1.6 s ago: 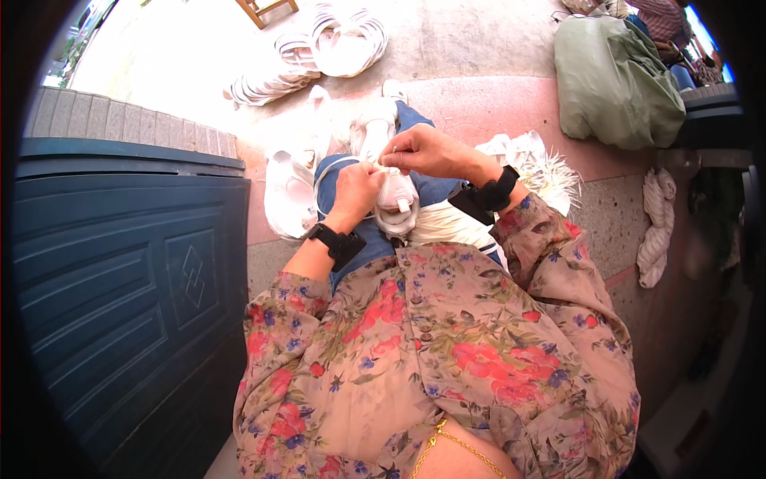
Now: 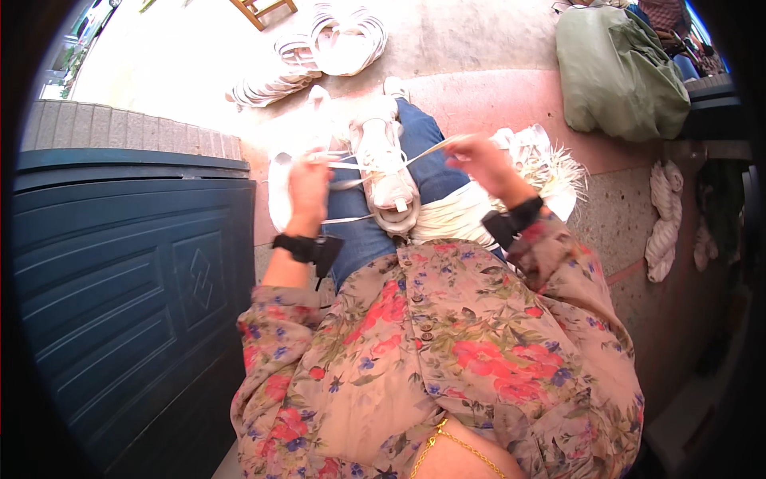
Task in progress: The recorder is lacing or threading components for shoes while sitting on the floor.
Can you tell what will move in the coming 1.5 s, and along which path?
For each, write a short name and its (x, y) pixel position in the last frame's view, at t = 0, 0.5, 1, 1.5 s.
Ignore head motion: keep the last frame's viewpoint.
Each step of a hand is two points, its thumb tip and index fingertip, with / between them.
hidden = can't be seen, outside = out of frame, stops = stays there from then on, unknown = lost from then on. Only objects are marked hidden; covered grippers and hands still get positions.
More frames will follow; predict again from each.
white shoelace: (393, 166) (383, 173) (378, 173) (374, 171)
left hand: (325, 163)/(326, 166) (177, 191)/(185, 186) (342, 182)/(339, 173) (366, 175)/(357, 190)
right hand: (468, 149)/(460, 152) (560, 155)/(558, 160) (407, 167)/(406, 166) (393, 169)/(385, 160)

